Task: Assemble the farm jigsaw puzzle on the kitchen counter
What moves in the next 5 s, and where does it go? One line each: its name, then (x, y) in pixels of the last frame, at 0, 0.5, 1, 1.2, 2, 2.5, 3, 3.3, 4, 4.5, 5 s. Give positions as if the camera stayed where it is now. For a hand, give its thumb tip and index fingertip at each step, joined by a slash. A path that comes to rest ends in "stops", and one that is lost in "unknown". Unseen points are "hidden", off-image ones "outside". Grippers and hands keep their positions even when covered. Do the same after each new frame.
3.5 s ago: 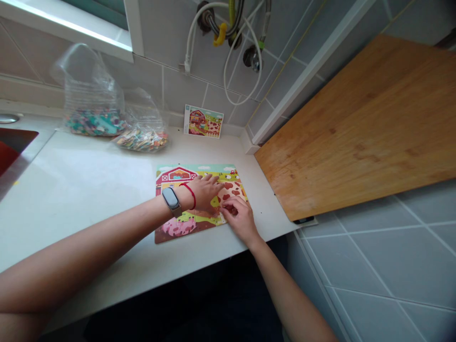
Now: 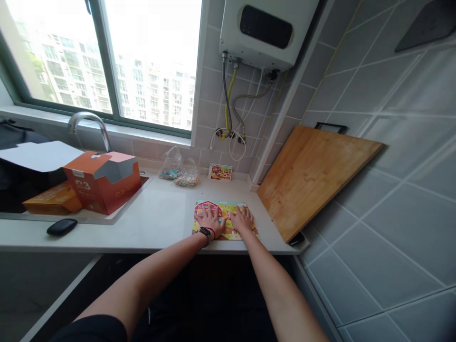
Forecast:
clear plastic bag for yellowish puzzle pieces: (187, 173) (187, 173) (187, 173) (187, 173) (187, 173) (190, 173) (190, 174) (187, 167) (215, 180) (215, 197) (215, 197)
pile of loose puzzle pieces: (187, 180) (187, 180) (187, 180) (187, 180) hidden hidden hidden hidden (209, 189) (212, 202) (212, 202)
left hand: (226, 218)/(218, 208) (226, 221)/(216, 209) (226, 223)/(219, 210) (225, 223)/(219, 211) (194, 193)/(195, 187) (196, 184)/(194, 181) (198, 178)/(195, 175) (197, 172)/(194, 169) (206, 167)/(208, 170) (217, 183)/(215, 183) (208, 208)/(202, 202)
right hand: (231, 211)/(237, 205) (231, 212)/(238, 206) (238, 213)/(238, 212) (240, 213)/(240, 212) (241, 218)/(237, 217) stops

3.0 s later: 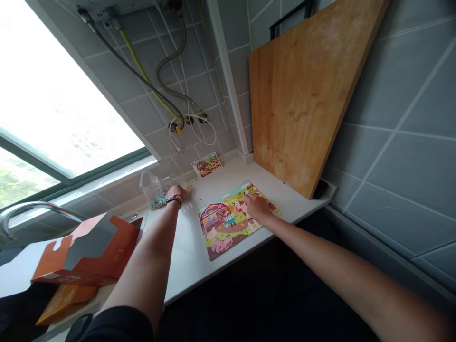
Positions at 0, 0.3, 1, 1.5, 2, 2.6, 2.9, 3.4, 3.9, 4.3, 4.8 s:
clear plastic bag for yellowish puzzle pieces: (178, 188) (169, 185) (199, 183) (212, 197) (212, 197) (208, 189) (200, 187) (182, 181) (165, 208) stops
pile of loose puzzle pieces: hidden hidden (200, 196) (214, 203) (215, 202) (217, 196) (222, 200) (215, 205) stops
left hand: (187, 188)/(183, 186) (180, 184)/(176, 182) (178, 177)/(184, 179) (205, 184)/(204, 183) (211, 214)/(204, 211) (193, 176)/(187, 185) (183, 165)/(175, 174) (168, 188)/(165, 190) (194, 219)/(193, 197) (210, 220)/(209, 194) (197, 189)/(204, 194)
right hand: (249, 202)/(244, 203) (249, 202)/(244, 203) (250, 202)/(245, 202) (250, 202)/(245, 202) (250, 201)/(244, 201) (250, 201)/(244, 201) (249, 201)/(245, 201) (250, 202)/(244, 201) (250, 202)/(245, 202) (249, 202)/(245, 204) (231, 179)/(230, 179)

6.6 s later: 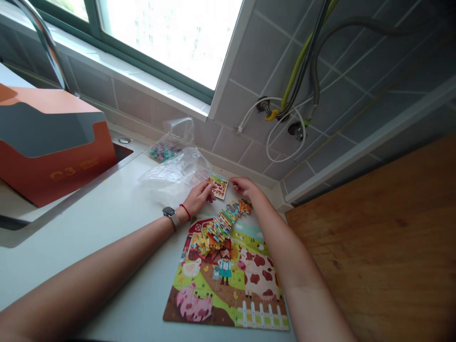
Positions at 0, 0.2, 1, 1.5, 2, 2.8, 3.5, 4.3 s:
puzzle reference picture cards: (217, 186) (218, 186) (230, 189) (223, 195) (223, 195) (226, 192) (236, 193) (245, 187)
left hand: (216, 184)/(216, 189) (212, 181)/(213, 182) (207, 183)/(210, 186) (204, 183)/(213, 192) (214, 197)/(207, 194) (214, 202)/(210, 200) (210, 203)/(211, 202) (236, 172)/(231, 173)
right hand: (226, 179)/(231, 180) (220, 184)/(227, 178) (248, 207)/(249, 203) (248, 206)/(251, 208) (250, 206)/(254, 207) (250, 205)/(252, 209) (257, 205)/(257, 207) (262, 204)/(264, 200)

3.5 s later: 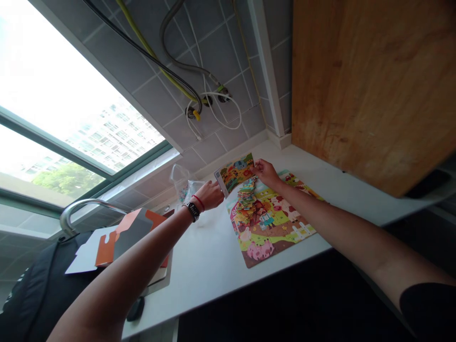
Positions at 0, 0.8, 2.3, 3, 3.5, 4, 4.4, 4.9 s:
puzzle reference picture cards: (236, 174) (240, 163) (233, 155) (232, 151) (234, 151) stops
left hand: (223, 195)/(226, 194) (220, 164)/(220, 167) (221, 161)/(220, 162) (222, 161)/(220, 162) (230, 163)/(227, 164) (226, 161)/(224, 163) (230, 168)/(228, 167) (231, 193)/(234, 191)
right hand: (248, 168)/(254, 167) (258, 161)/(259, 157) (254, 171)/(252, 171) (251, 172)/(249, 173) (251, 174)/(248, 174) (250, 176)/(247, 176) (251, 174)/(248, 175) (258, 165)/(257, 165)

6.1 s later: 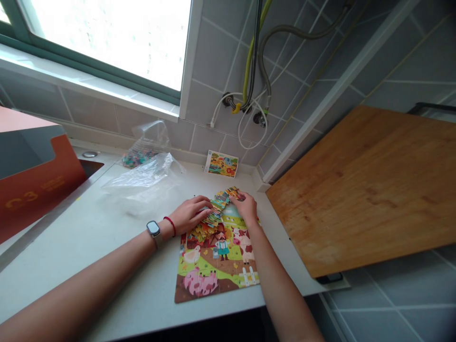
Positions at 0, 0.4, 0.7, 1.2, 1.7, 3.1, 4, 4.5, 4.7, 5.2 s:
orange and yellow puzzle piece: (235, 194) (245, 216) (245, 231) stops
orange and gray puzzle piece: hidden hidden (237, 192) (238, 192) (252, 252) (245, 252) (226, 250) stops
left hand: (212, 210)/(215, 210) (211, 209)/(215, 210) (211, 209)/(214, 210) (210, 209)/(213, 209) (231, 249)/(242, 247) (241, 264)/(246, 261) (234, 204)/(231, 200) (227, 203)/(232, 192) (227, 203)/(230, 194) (234, 201)/(239, 190)
right hand: (230, 196)/(236, 193) (246, 221)/(246, 210) (251, 223)/(249, 211) (237, 196)/(239, 189) (253, 263)/(249, 242) (252, 252)/(248, 240) (256, 242)/(250, 232) stops

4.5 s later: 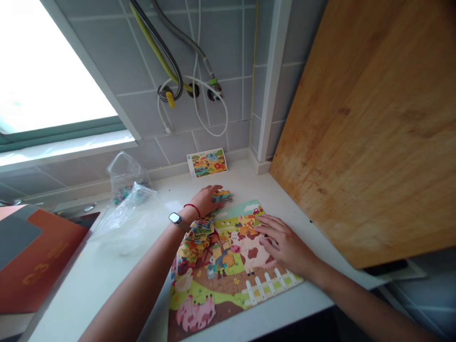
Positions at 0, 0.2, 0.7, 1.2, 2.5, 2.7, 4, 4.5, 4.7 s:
blue, yellow and gray puzzle piece: (219, 198) (216, 198) (214, 198) (260, 228) (252, 227) (250, 253) (241, 260) stops
blue and gray hippo puzzle piece: (226, 196) (224, 196) (223, 194) (273, 228) (270, 225) (268, 237) (257, 252) (256, 258) (257, 259)
left hand: (220, 204)/(222, 189) (219, 204)/(221, 192) (218, 202)/(221, 188) (263, 240)/(266, 217) (243, 236)/(250, 230) (245, 264)/(250, 252) (233, 275)/(238, 268) stops
right hand: (260, 237)/(250, 229) (260, 238)/(251, 230) (259, 237)/(250, 231) (275, 233)/(261, 224) (271, 222)/(267, 215) (269, 228)/(265, 222) (260, 272)/(249, 245) (257, 272)/(248, 251) (258, 276)/(250, 252)

